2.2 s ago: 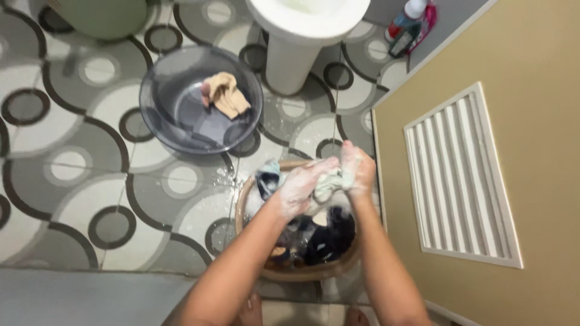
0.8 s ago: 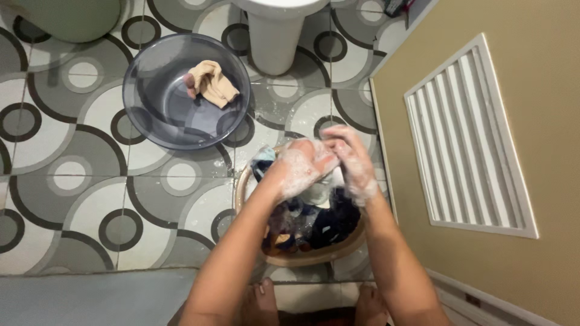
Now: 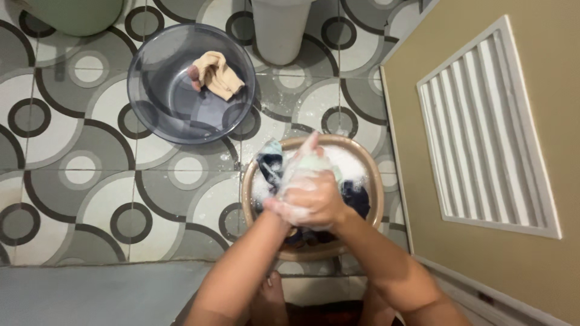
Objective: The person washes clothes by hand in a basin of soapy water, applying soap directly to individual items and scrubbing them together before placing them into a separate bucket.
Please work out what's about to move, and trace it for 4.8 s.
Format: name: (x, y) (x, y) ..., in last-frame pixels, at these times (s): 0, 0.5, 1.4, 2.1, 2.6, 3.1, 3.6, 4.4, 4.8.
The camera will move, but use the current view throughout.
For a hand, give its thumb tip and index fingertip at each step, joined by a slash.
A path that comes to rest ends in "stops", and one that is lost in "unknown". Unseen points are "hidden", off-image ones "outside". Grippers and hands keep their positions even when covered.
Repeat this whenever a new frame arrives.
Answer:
mint green garment: (314, 168) (318, 166) (332, 141) (322, 162) (324, 162) (332, 154) (320, 166) (324, 157) (331, 152)
left hand: (305, 150)/(313, 156) (315, 149)/(327, 153) (284, 129)/(300, 119) (323, 163)/(318, 165) (335, 176)/(333, 156) (272, 120)/(293, 131) (320, 150)/(334, 154) (341, 171)/(351, 152) (264, 118)/(295, 123)
right hand: (290, 190)/(288, 170) (325, 119)/(331, 113) (387, 129)/(363, 125) (328, 142)/(327, 141) (331, 163)/(336, 167) (411, 156)/(388, 143) (323, 158)/(323, 142) (329, 165)/(334, 161) (401, 139)/(376, 132)

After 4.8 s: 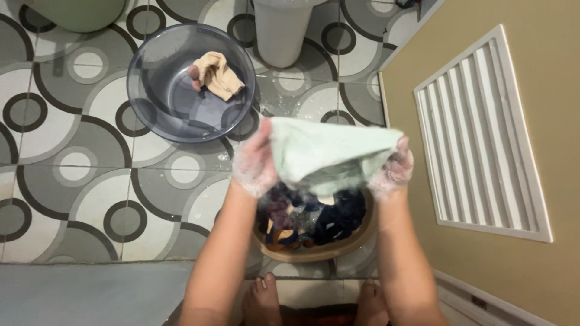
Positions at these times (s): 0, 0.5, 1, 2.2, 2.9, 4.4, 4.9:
mint green garment: (330, 154) (323, 163) (322, 157) (314, 178) (334, 159) (321, 169) (318, 182)
left hand: (264, 119)/(295, 124) (314, 152)/(322, 153) (298, 161)/(280, 157) (316, 139)/(329, 149) (358, 162)/(348, 154) (337, 175)/(335, 143) (342, 164)/(351, 148)
right hand: (400, 142)/(375, 134) (327, 137)/(331, 130) (364, 127)/(359, 135) (300, 192)/(309, 169) (316, 183)/(317, 156) (318, 172)/(307, 159) (298, 211)/(290, 207)

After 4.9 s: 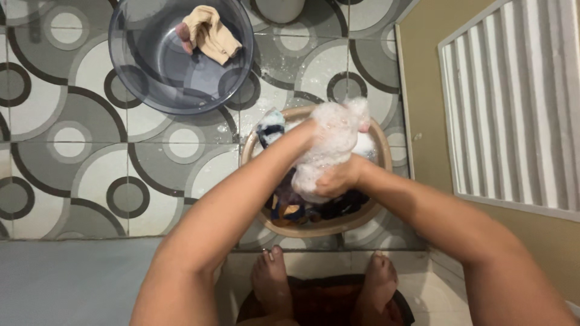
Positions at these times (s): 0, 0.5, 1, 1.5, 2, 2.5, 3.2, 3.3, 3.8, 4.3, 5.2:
mint green garment: (324, 154) (330, 152) (256, 99) (204, 15) (215, 11) (231, 18) stops
pale blue garment: (272, 120) (272, 120) (272, 120) (272, 120) (272, 120) (274, 121) (309, 129) (318, 130) (325, 134) (336, 158) (268, 154)
left hand: (351, 134)/(361, 116) (342, 141)/(346, 132) (240, 60)/(246, 65) (214, 69)/(214, 64) (232, 47)/(230, 46) (280, 115)/(276, 105) (312, 99)/(300, 91) (313, 96)/(305, 93) (319, 97)/(320, 90) (355, 136)/(357, 126) (276, 142)/(291, 131)
right hand: (303, 185)/(295, 181) (303, 185)/(299, 181) (320, 206)/(315, 196) (347, 177)/(350, 171) (363, 163)/(365, 158) (336, 151)/(329, 141) (326, 153)/(323, 139) (336, 156)/(331, 140) (377, 144)/(358, 128) (357, 147)/(333, 128) (327, 128)/(324, 127)

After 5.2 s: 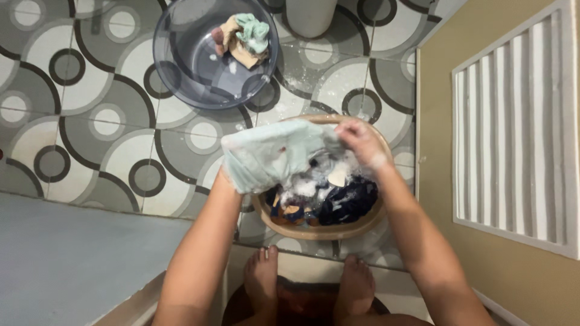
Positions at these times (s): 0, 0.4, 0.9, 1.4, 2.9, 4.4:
pale blue garment: (275, 154) (275, 160) (306, 164) (323, 168) (321, 160) (334, 167)
cream soap bar: (338, 175) (333, 174) (335, 136) hidden hidden hidden
left hand: (281, 143)/(297, 135) (289, 146)/(294, 126) (309, 138)/(322, 134) (317, 154)/(336, 155) (296, 142)/(335, 137) (338, 167)/(341, 164)
right hand: (334, 137)/(332, 136) (321, 183)/(330, 163) (321, 140)/(326, 121) (338, 128)/(333, 111) (353, 145)/(357, 127) (339, 127)/(334, 151)

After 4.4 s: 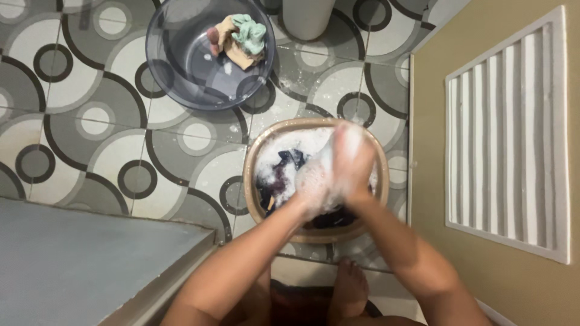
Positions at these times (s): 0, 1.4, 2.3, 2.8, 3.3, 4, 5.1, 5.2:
pale blue garment: (332, 172) (313, 165) (335, 153) (346, 160) (335, 169) (355, 156) (355, 171) (358, 171)
left hand: (335, 172)/(338, 169) (315, 154)/(311, 158) (326, 131)/(329, 137) (350, 163)/(348, 158) (341, 152)/(350, 160) (320, 147)/(334, 128) (352, 164)/(345, 167) (347, 160)/(340, 164)
right hand: (336, 132)/(331, 156) (318, 153)/(319, 159) (353, 126)/(341, 130) (345, 122)/(348, 128) (346, 128)/(346, 144) (394, 138)/(371, 141) (381, 151)/(358, 168) (384, 150)/(357, 168)

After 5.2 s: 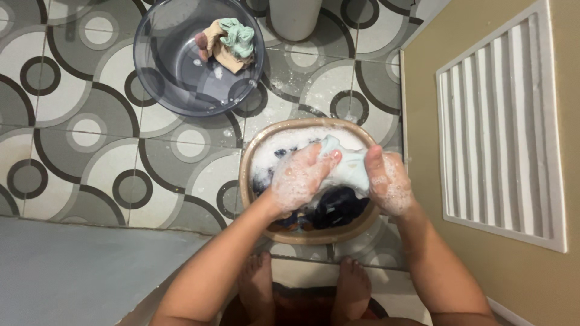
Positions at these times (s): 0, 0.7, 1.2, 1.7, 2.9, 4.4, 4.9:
pale blue garment: (349, 168) (344, 158) (342, 173) (339, 172) (304, 163) (302, 158) (299, 155)
left hand: (337, 158)/(331, 163) (356, 162)/(353, 160) (350, 163)/(347, 172) (341, 149)/(341, 165) (289, 152)/(309, 147) (275, 138)/(321, 148) (268, 135)/(317, 145)
right hand: (373, 147)/(348, 166) (355, 147)/(364, 130) (356, 154)/(363, 143) (348, 165)/(353, 148) (336, 125)/(324, 137) (322, 159)/(326, 131) (335, 149)/(332, 125)

